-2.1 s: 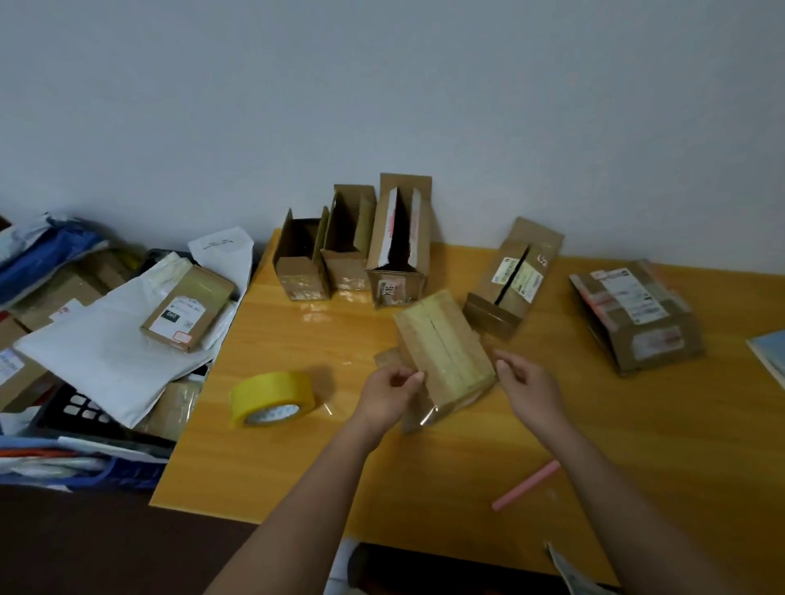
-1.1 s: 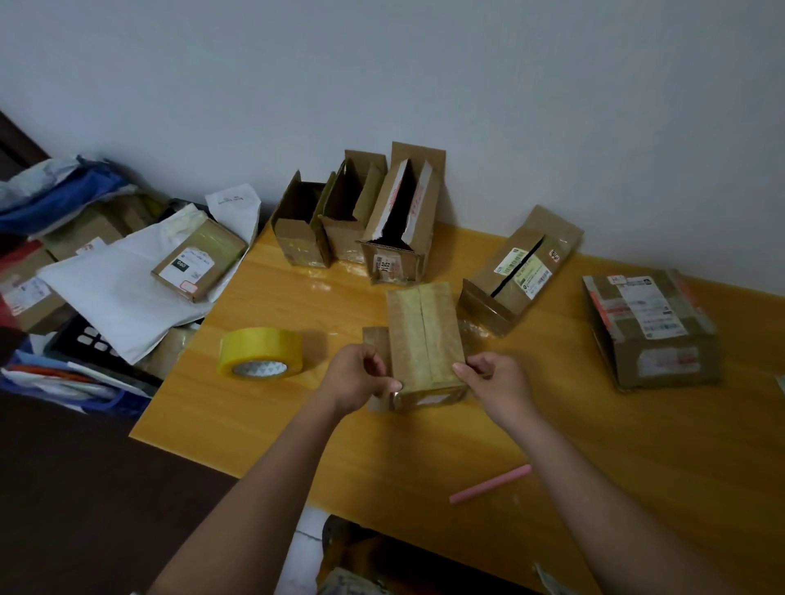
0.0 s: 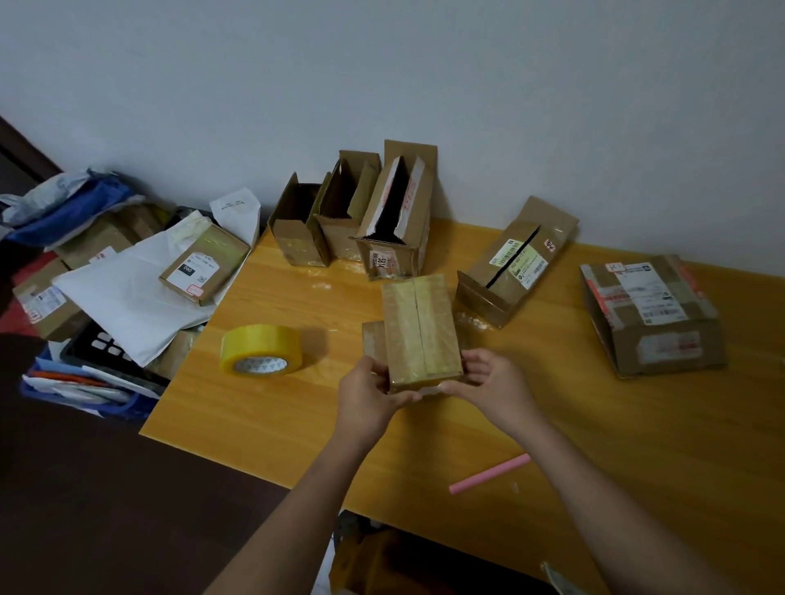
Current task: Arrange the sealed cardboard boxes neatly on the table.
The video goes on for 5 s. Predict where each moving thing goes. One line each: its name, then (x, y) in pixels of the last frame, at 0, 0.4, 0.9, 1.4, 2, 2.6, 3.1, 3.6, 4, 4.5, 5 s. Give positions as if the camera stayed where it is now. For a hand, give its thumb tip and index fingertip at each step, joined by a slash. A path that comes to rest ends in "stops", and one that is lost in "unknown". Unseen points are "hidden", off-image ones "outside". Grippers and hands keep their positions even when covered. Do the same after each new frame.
small taped cardboard box: (420, 336) (418, 333) (419, 334) (417, 332) (417, 331) (418, 330) (419, 328) (417, 327) (418, 327) (427, 342) (424, 353)
left hand: (420, 398)/(392, 376) (405, 390)/(389, 381) (384, 390)/(383, 382) (393, 392)/(383, 382) (393, 390)/(385, 391) (415, 381)/(396, 382) (406, 381)/(397, 378) (410, 385)/(387, 380) (409, 380)/(397, 352) (406, 339)/(380, 330) (389, 340)/(376, 310)
right hand: (437, 387)/(456, 355) (435, 382)/(454, 365) (462, 377)/(458, 369) (460, 374)/(452, 350) (460, 376)/(444, 359) (449, 374)/(451, 369) (451, 369)/(463, 375) (446, 372)/(457, 371) (451, 374)/(463, 373) (457, 359)/(459, 323) (467, 353)/(472, 372)

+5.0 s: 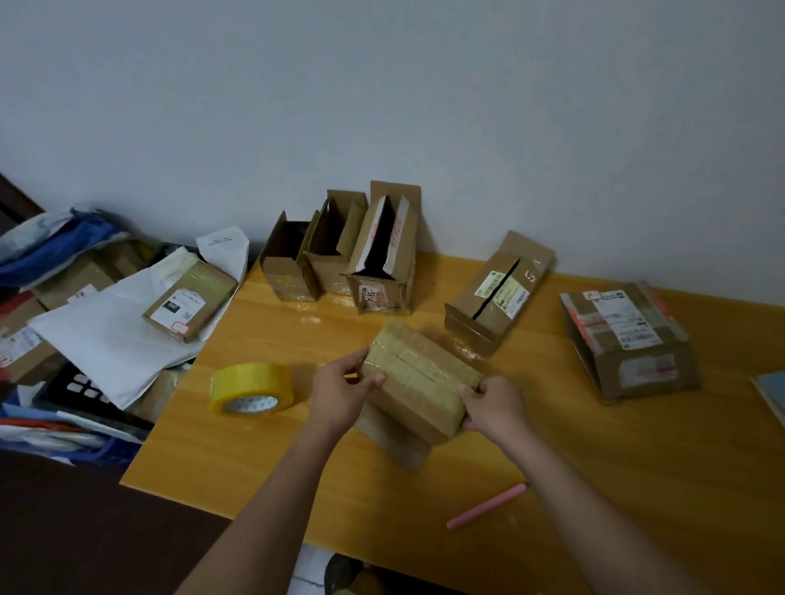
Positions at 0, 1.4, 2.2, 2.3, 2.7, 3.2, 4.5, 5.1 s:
small taped cardboard box: (417, 386) (394, 373) (397, 385) (398, 384) (398, 385) (400, 382) (404, 375) (404, 375)
yellow packing tape roll: (251, 388) (251, 388) (251, 388) (251, 388) (251, 388) (251, 388) (236, 388) (237, 394)
left hand: (382, 375)/(368, 345) (364, 405)/(351, 373) (379, 428)/(360, 377) (378, 428)/(359, 377) (356, 428)/(359, 380) (376, 430)/(363, 383) (301, 373)/(290, 355) (248, 384)/(248, 374)
right hand: (459, 385)/(464, 403) (407, 407)/(414, 355) (413, 431)/(409, 394) (415, 431)/(411, 391) (420, 426)/(416, 388) (455, 420)/(422, 374) (322, 398)/(311, 389) (295, 406)/(292, 380)

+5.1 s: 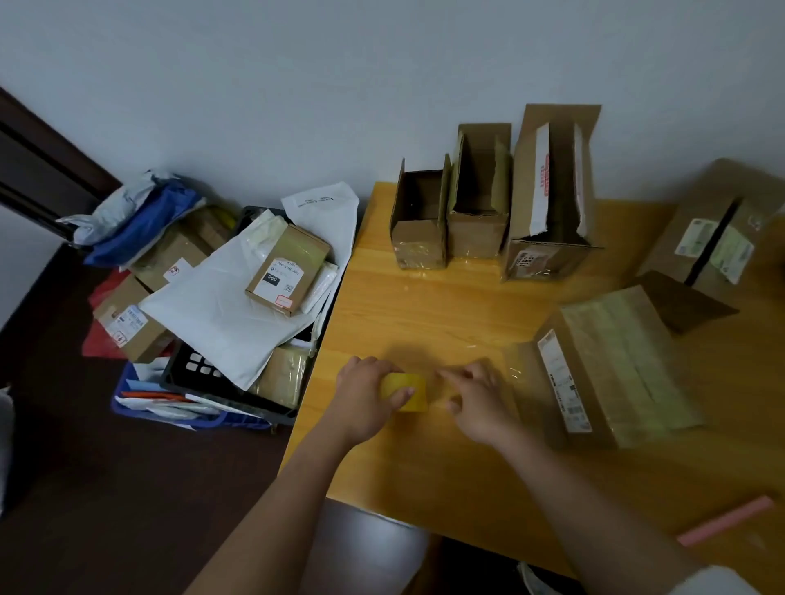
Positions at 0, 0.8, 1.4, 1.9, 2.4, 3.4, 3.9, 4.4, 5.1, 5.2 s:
small taped cardboard box: (607, 371) (607, 371) (607, 371) (607, 371) (607, 371) (693, 393) (717, 399) (777, 428) outside outside
yellow packing tape roll: (395, 391) (398, 411) (510, 462) (573, 467) (563, 453) (591, 476) (573, 484) (554, 485) (547, 484) (545, 483)
pink utility knife: (726, 520) (726, 520) (726, 520) (726, 520) (726, 520) (726, 520) (726, 520) (726, 520) (706, 530) (779, 539)
left hand: (411, 382)/(401, 367) (402, 397)/(395, 398) (542, 425)/(499, 440) (614, 431)/(567, 417) (593, 422)/(551, 413) (614, 427)/(577, 424) (593, 444)/(573, 429) (570, 442)/(572, 434) (567, 437)/(566, 445) (565, 430)/(565, 443)
right hand: (450, 397)/(438, 366) (474, 380)/(468, 389) (657, 418)/(674, 418) (745, 410)/(758, 408) (709, 400)/(715, 395) (690, 407)/(690, 358) (667, 413)/(677, 351) (687, 407)/(699, 360) (720, 540)/(735, 530) (756, 515)/(778, 532)

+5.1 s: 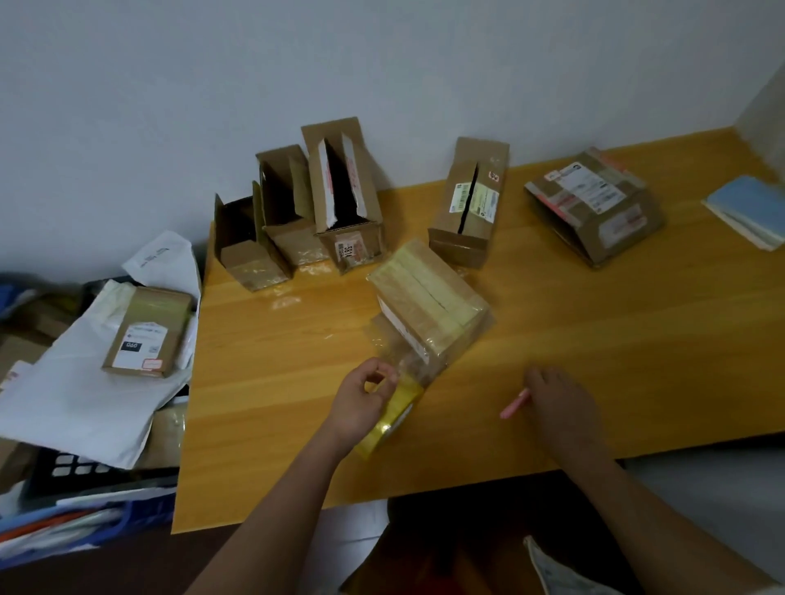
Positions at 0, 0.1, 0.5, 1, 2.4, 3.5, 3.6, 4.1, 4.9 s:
yellow packing tape roll: (388, 415) (386, 414) (387, 418) (387, 417) (390, 407) (365, 420) (357, 422) (369, 427) (346, 443)
pink utility knife: (518, 402) (539, 382) (473, 340) (460, 384) (466, 353) (468, 327) (484, 318) (517, 356) (514, 368)
left hand: (395, 372)/(397, 379) (391, 368)/(396, 378) (396, 365)/(400, 376) (393, 365)/(396, 373) (392, 355)/(392, 369) (360, 365)/(359, 381) (353, 366)/(354, 381) (371, 381)/(372, 393) (344, 408)/(344, 403)
right hand: (530, 405)/(532, 392) (526, 373)/(537, 377) (444, 336)/(454, 340) (440, 383)/(454, 384) (438, 361)/(451, 358) (438, 326)/(447, 328) (452, 310)/(461, 311) (531, 374)/(521, 339) (357, 407)/(365, 410)

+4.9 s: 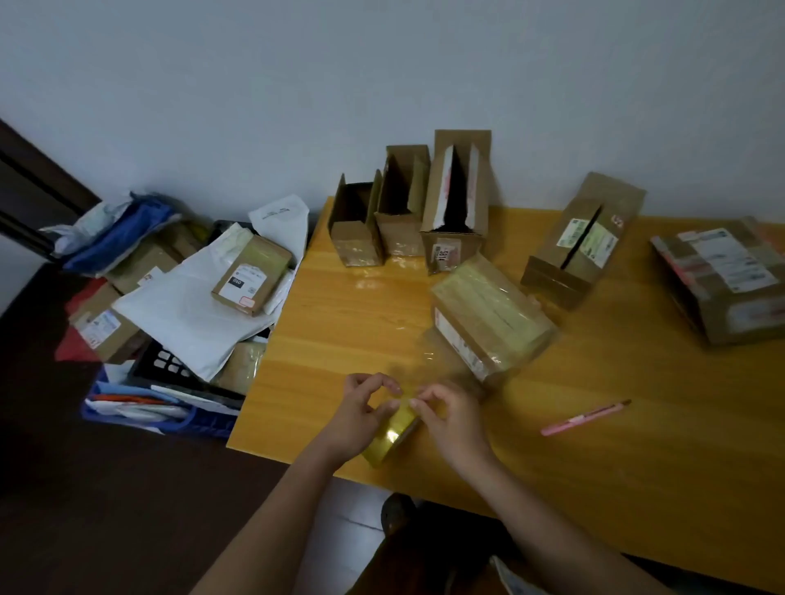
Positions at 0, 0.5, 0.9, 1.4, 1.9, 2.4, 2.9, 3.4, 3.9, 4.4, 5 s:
small taped cardboard box: (488, 321) (488, 321) (488, 321) (488, 321) (488, 321) (490, 338) stops
yellow packing tape roll: (391, 431) (323, 399) (293, 372) (320, 361) (317, 362) (339, 360) stops
left hand: (399, 398)/(401, 393) (329, 418)/(286, 357) (297, 384)/(298, 334) (327, 351)/(328, 333) (346, 349)/(343, 323) (466, 351)/(469, 355) (482, 365)/(474, 372) (487, 368)/(464, 373) (485, 385)/(465, 356) (508, 404)/(479, 365) (480, 403)/(476, 361)
right hand: (411, 401)/(417, 407) (351, 369)/(352, 380) (346, 353)/(352, 364) (373, 372)/(393, 353) (413, 312)/(414, 296) (531, 355)/(530, 354) (518, 361)/(539, 375) (525, 364)/(538, 378) (524, 374)/(535, 329) (513, 403)/(513, 342) (536, 390)/(513, 337)

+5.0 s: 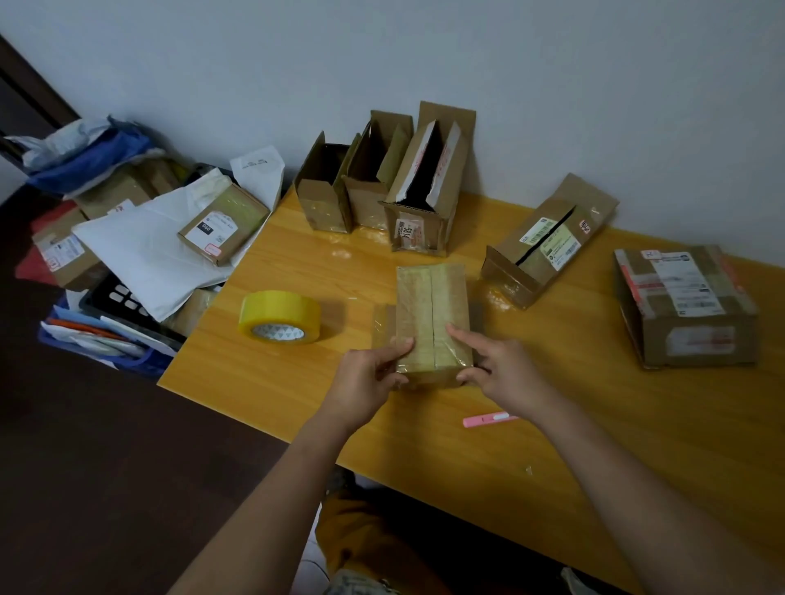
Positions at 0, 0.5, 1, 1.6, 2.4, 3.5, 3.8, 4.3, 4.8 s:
small taped cardboard box: (432, 324) (433, 323) (433, 323) (432, 322) (430, 323) (427, 314) (427, 315) (511, 247) (645, 270)
left hand: (402, 379)/(407, 338) (404, 381)/(404, 338) (406, 380)/(405, 339) (384, 375)/(378, 348) (403, 371)/(408, 334) (391, 314)/(369, 290) (400, 344)/(406, 311) (459, 210)/(480, 204) (618, 222)/(645, 223)
right hand: (459, 376)/(446, 321) (491, 380)/(475, 357) (463, 377)/(457, 337) (456, 373)/(457, 334) (461, 347)/(475, 318) (499, 324)/(493, 318) (487, 337)/(487, 319) (611, 234)/(598, 221) (770, 258)/(775, 246)

